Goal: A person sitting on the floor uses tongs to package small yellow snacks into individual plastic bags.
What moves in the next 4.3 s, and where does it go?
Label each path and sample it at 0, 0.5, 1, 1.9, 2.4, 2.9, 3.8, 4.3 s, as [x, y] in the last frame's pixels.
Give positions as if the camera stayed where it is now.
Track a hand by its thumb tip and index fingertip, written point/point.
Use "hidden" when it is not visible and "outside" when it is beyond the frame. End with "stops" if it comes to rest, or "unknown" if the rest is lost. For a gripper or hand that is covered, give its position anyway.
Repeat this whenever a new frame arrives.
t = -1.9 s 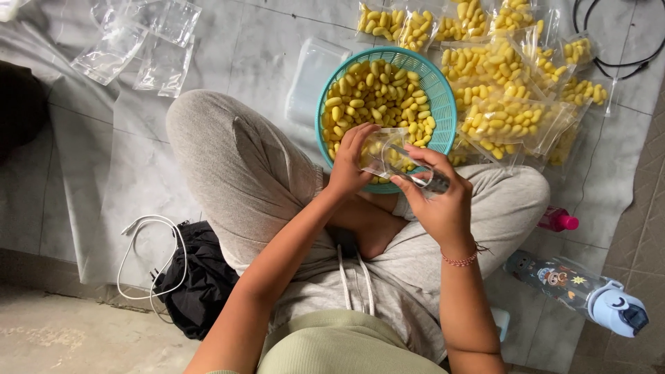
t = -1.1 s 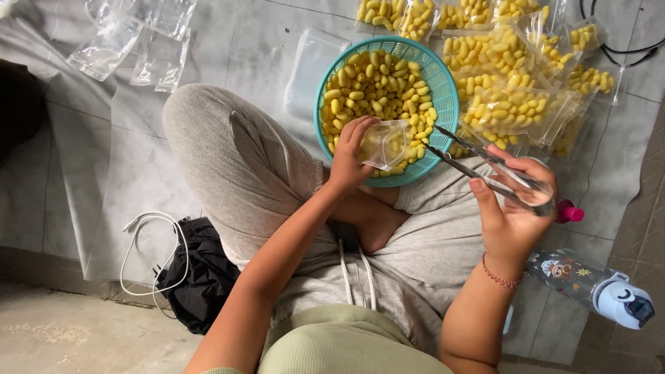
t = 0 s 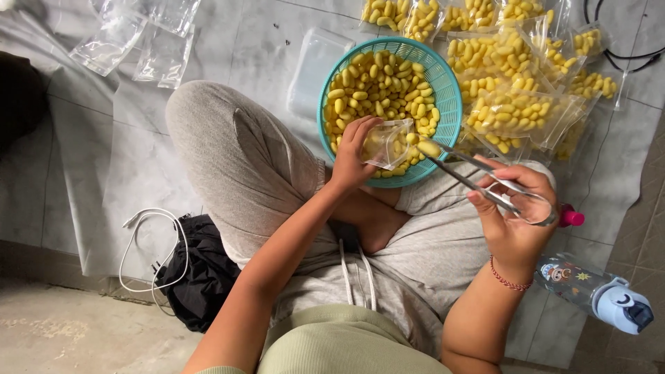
metal tongs: [488, 185] [439, 170] [439, 160] [468, 170] [459, 168] [425, 165] [436, 158] [504, 174]
right hand: [472, 190]/[494, 178] [418, 178]/[435, 159] [420, 168]/[436, 150] [441, 175]/[472, 162] [432, 170]/[460, 157] [397, 165]/[416, 150] [413, 158]/[432, 146] [487, 181]/[525, 164]

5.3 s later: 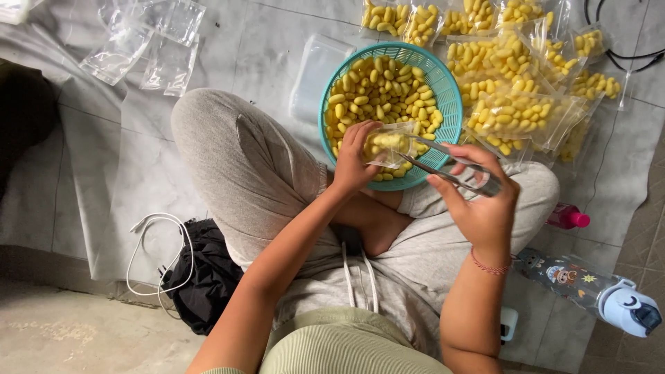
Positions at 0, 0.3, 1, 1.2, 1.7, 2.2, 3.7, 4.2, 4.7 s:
metal tongs: [452, 166] [506, 157] [511, 162] [485, 166] [457, 170] [442, 158] [447, 151] [411, 131] [411, 131]
clear zip bag of yellow snacks: [391, 145] [389, 143] [388, 143] [388, 146] [391, 149] [388, 146] [389, 146] [394, 162] [400, 163]
left hand: [386, 155]/[380, 125] [382, 152]/[378, 124] [384, 155]/[379, 124] [385, 156]/[381, 125] [382, 161]/[383, 127] [379, 158]/[379, 125] [385, 155]/[388, 125] [414, 169]/[405, 171] [413, 158]/[405, 151]
right hand: [429, 172]/[455, 153] [496, 161]/[523, 150] [501, 163]/[540, 153] [459, 170]/[487, 152] [431, 181]/[447, 158] [421, 163]/[434, 146] [436, 166]/[451, 153] [411, 168]/[423, 137] [425, 150]/[427, 152]

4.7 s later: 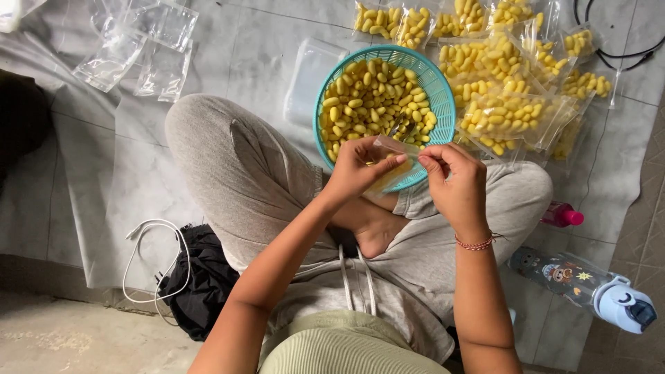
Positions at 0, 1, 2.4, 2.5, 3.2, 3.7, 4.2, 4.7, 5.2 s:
clear zip bag of yellow snacks: [393, 166] [399, 184] [549, 111] [547, 112] [547, 113] [545, 114] [536, 114] [533, 128] [534, 120]
clear plastic zip bag: [109, 60] [109, 60] [109, 60] [109, 60] [109, 60] [120, 69] [118, 81] stops
empty clear plastic bag: [163, 71] [163, 71] [239, 78] [244, 86] stops
empty clear plastic bag: [170, 25] [170, 25] [170, 25] [170, 25] [170, 25] [170, 25] [170, 25] [170, 25] [130, 11]
empty clear plastic bag: hidden hidden outside outside outside outside outside outside [206, 40]
left hand: [405, 162]/[398, 155] [410, 163]/[408, 173] [186, 107]/[184, 90] [182, 105]/[186, 81] [169, 90]/[142, 76] [170, 88]/[150, 74] [146, 56]/[123, 36] [141, 50]/[95, 30] [213, 108]/[202, 78]
right hand: [418, 153]/[420, 156] [412, 167]/[415, 178] [539, 160]/[552, 150] [537, 160]/[550, 150] [537, 160]/[552, 150] [535, 162]/[552, 153] [529, 160]/[546, 152] [531, 173]/[549, 163] [526, 167]/[546, 157]

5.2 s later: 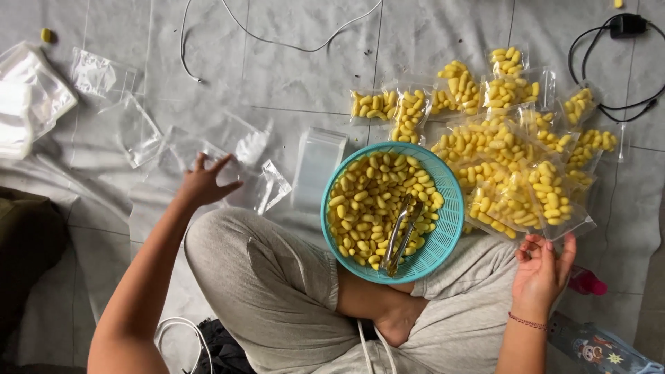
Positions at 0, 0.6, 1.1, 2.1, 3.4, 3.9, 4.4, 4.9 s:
clear zip bag of yellow snacks: [554, 197] [554, 183] [560, 180] [559, 174] [574, 177] stops
clear plastic zip bag: [135, 133] [135, 133] [135, 133] [191, 107] [318, 232] [321, 312] [436, 304] [403, 314]
empty clear plastic bag: [192, 156] [268, 147] stops
empty clear plastic bag: [243, 139] [297, 149] stops
left hand: [243, 183]/[232, 154] [246, 166]/[208, 134] [240, 159]/[232, 141] [189, 114]/[177, 109] [245, 118]/[254, 113] [251, 137]/[239, 128] [378, 237]/[353, 215] [404, 286]/[402, 242]
right hand: [550, 244]/[569, 231] [549, 228]/[566, 216] [552, 223]/[571, 212] [551, 219]/[569, 208] [558, 214]/[591, 209] [490, 195]/[535, 160] [427, 244]/[422, 233] [429, 273]/[428, 258]

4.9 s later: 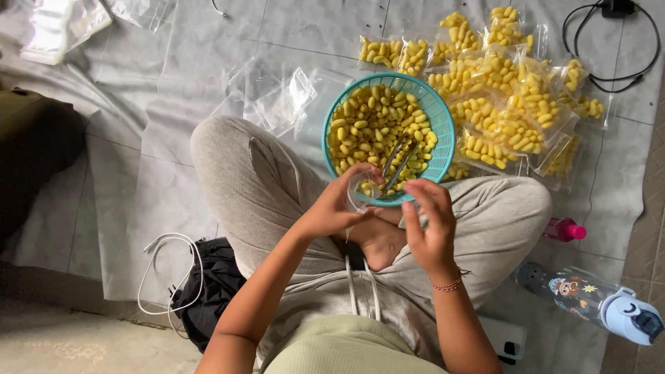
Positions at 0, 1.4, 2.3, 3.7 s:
metal tongs: [398, 164] [417, 183] [413, 129] [441, 154]
clear plastic zip bag: [366, 190] [364, 153] [368, 163] [380, 164]
left hand: [381, 214]/[379, 171] [384, 157]/[363, 129] [386, 164]/[367, 141] [396, 166]/[378, 141]
right hand: [405, 203]/[403, 186] [421, 209]/[420, 176] [409, 148]/[422, 127] [434, 167]/[448, 169]

